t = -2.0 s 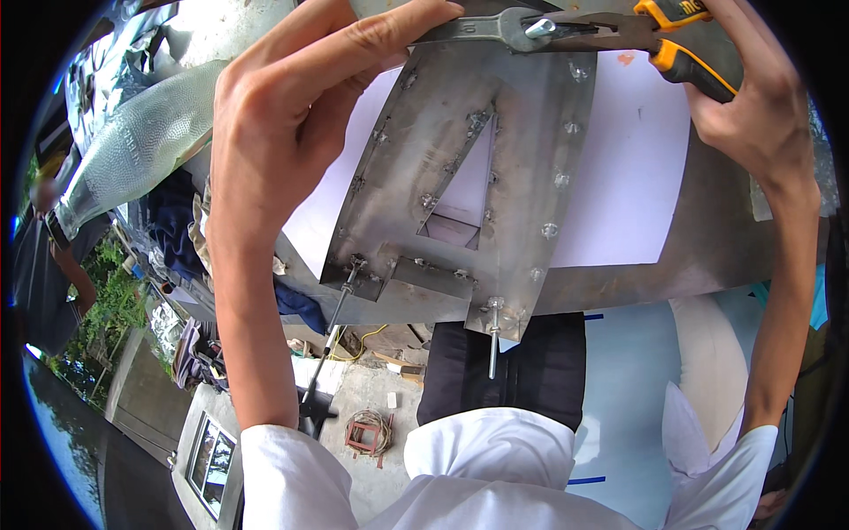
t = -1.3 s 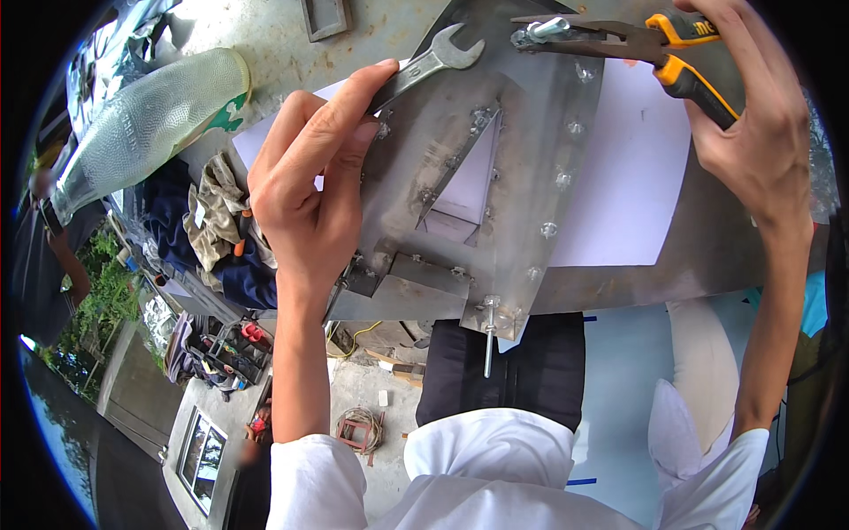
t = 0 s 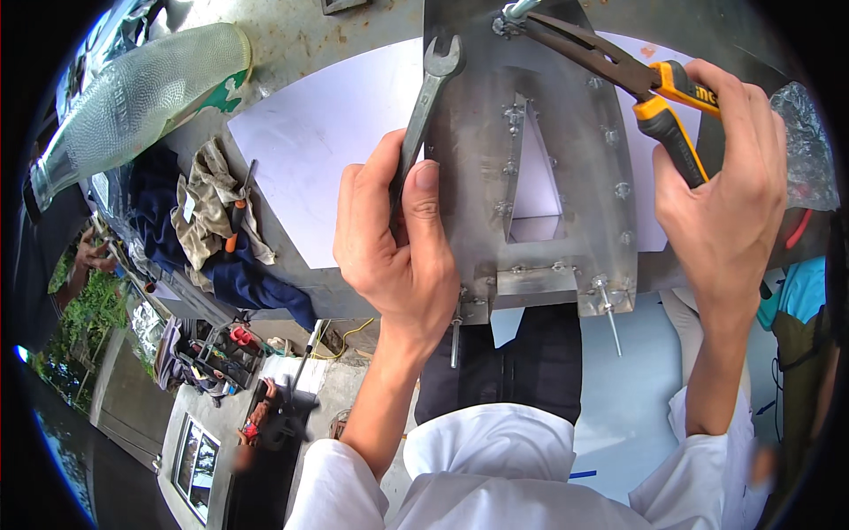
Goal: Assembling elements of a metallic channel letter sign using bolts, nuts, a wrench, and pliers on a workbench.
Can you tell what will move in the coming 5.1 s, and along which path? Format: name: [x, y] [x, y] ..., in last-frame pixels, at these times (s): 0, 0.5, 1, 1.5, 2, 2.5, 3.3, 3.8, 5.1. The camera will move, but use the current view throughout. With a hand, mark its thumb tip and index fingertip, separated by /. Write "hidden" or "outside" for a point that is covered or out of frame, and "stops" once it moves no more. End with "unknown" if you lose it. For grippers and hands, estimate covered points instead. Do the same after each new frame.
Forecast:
silver open-end wrench: [415, 130] [434, 134] [452, 129] [460, 126] [458, 127] [455, 127] [450, 125] [459, 126] [435, 24]
long-nose pliers with yellow and black handles: [649, 87] [660, 94] [660, 103] [655, 93] [648, 84] [643, 77] [640, 73] [644, 74] [647, 79]
metal channel letter A with bolts: [528, 159] [547, 158] [569, 152] stops
left hand: [424, 161]/[403, 133] [438, 168]/[418, 138] [456, 166]/[430, 131] [464, 164]/[441, 131] [457, 167]/[433, 133] [455, 167]/[428, 132] [450, 164]/[431, 131] [459, 159]/[430, 108] [382, 67]/[410, 10]
right hand: [692, 141]/[692, 68] [687, 148]/[696, 79] [691, 177]/[699, 95] [684, 168]/[690, 84] [691, 169]/[669, 54] [694, 162]/[668, 48] [680, 150]/[670, 50] [655, 117]/[672, 53] [671, 125]/[676, 52]

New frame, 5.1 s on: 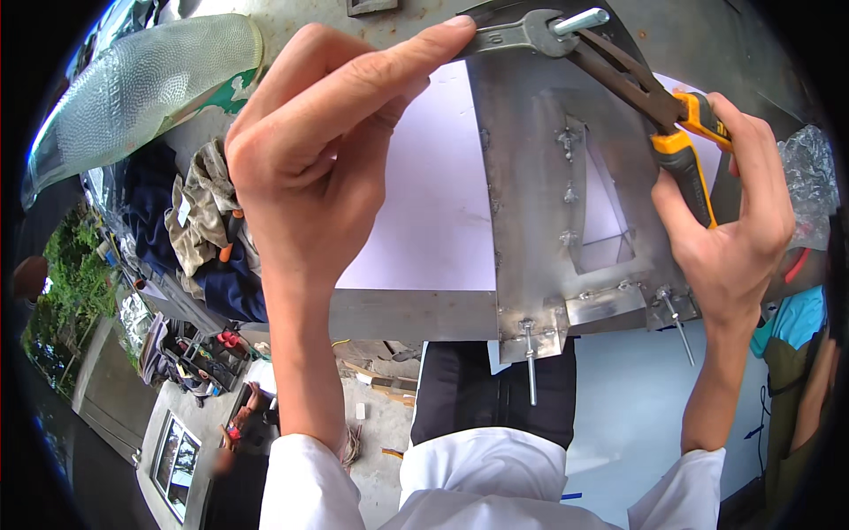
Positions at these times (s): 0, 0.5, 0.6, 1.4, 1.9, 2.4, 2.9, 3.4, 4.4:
silver open-end wrench: [475, 41] [471, 27] [477, 22] [488, 10] [448, 24] [418, 53] [413, 68] stops
left hand: [410, 82]/[452, 22] [439, 32]/[426, 4] [444, 26]/[418, 8] [455, 14]/outside [412, 31]/[401, 5] [379, 67]/[376, 37] [389, 78]/[380, 48] [391, 80]/[380, 48] [389, 80]/[376, 54]
right hand: [691, 167]/[707, 95] [691, 170]/[704, 94] [694, 169]/[703, 91] [718, 167]/[712, 83] [721, 168]/[708, 82] [715, 164]/[692, 74] [707, 171]/[715, 139] [711, 172]/[713, 135] [709, 165]/[709, 131]

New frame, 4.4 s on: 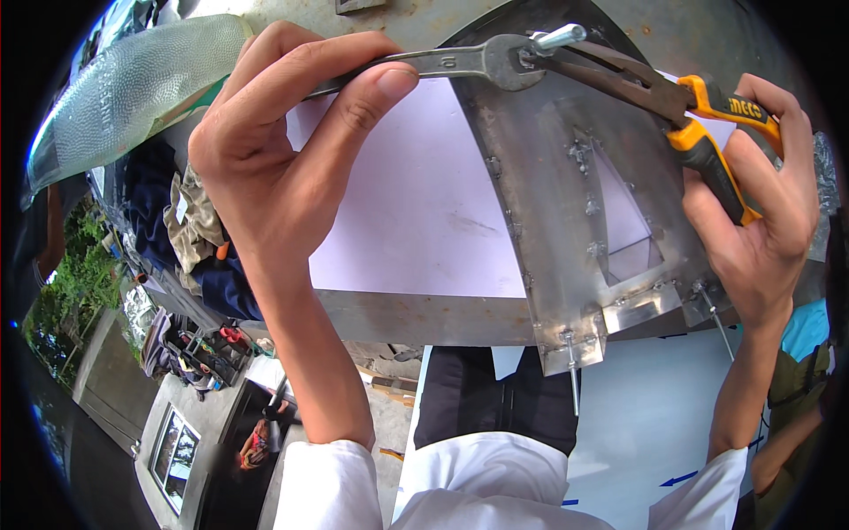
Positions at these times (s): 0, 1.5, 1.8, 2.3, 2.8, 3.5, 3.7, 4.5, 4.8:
silver open-end wrench: [418, 64] [376, 84] [381, 175] [486, 113] [471, 89] [505, 57] [496, 61] [369, 209] [360, 211]
long-nose pliers with yellow and black handles: [683, 109] [676, 116] [723, 159] [733, 154] [702, 146] [708, 137] [715, 135] [737, 149] [733, 149]
metal channel letter A with bolts: [605, 192] [595, 201] [586, 197] [594, 206] [583, 197] [594, 193] [591, 185] stops
left hand: [389, 75]/[376, 48] [357, 108]/[337, 77] [474, 117]/[405, 70] [503, 88]/[496, 37] [469, 85]/[501, 34] [471, 73]/[505, 13] [488, 76]/[501, 5] [366, 146]/[352, 217] [360, 149]/[347, 219]
right hand: [723, 173]/[723, 137] [720, 171]/[731, 152] [715, 204]/[735, 182] [703, 184]/[728, 160] [689, 183]/[712, 166] [685, 169]/[710, 150] [682, 165]/[713, 157] [713, 170]/[730, 157] [709, 168]/[730, 157]

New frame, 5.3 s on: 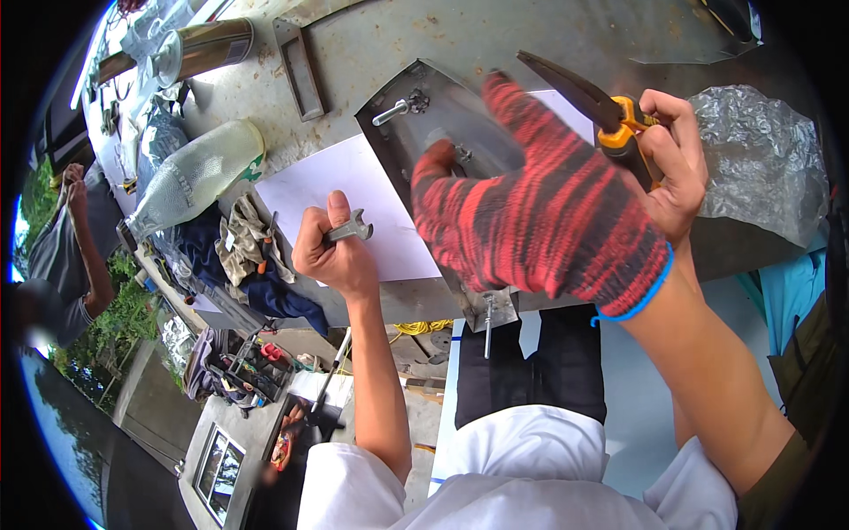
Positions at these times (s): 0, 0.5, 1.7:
silver open-end wrench: [338, 233] [335, 231] [362, 193]
long-nose pliers with yellow and black handles: [617, 122] [624, 117] [691, 90]
left hand: [335, 189]/[339, 239] [331, 189]/[337, 238] [359, 160]/[348, 208]
right hand: [586, 161]/[625, 142] [597, 154]/[631, 137] [634, 109]/[632, 92]

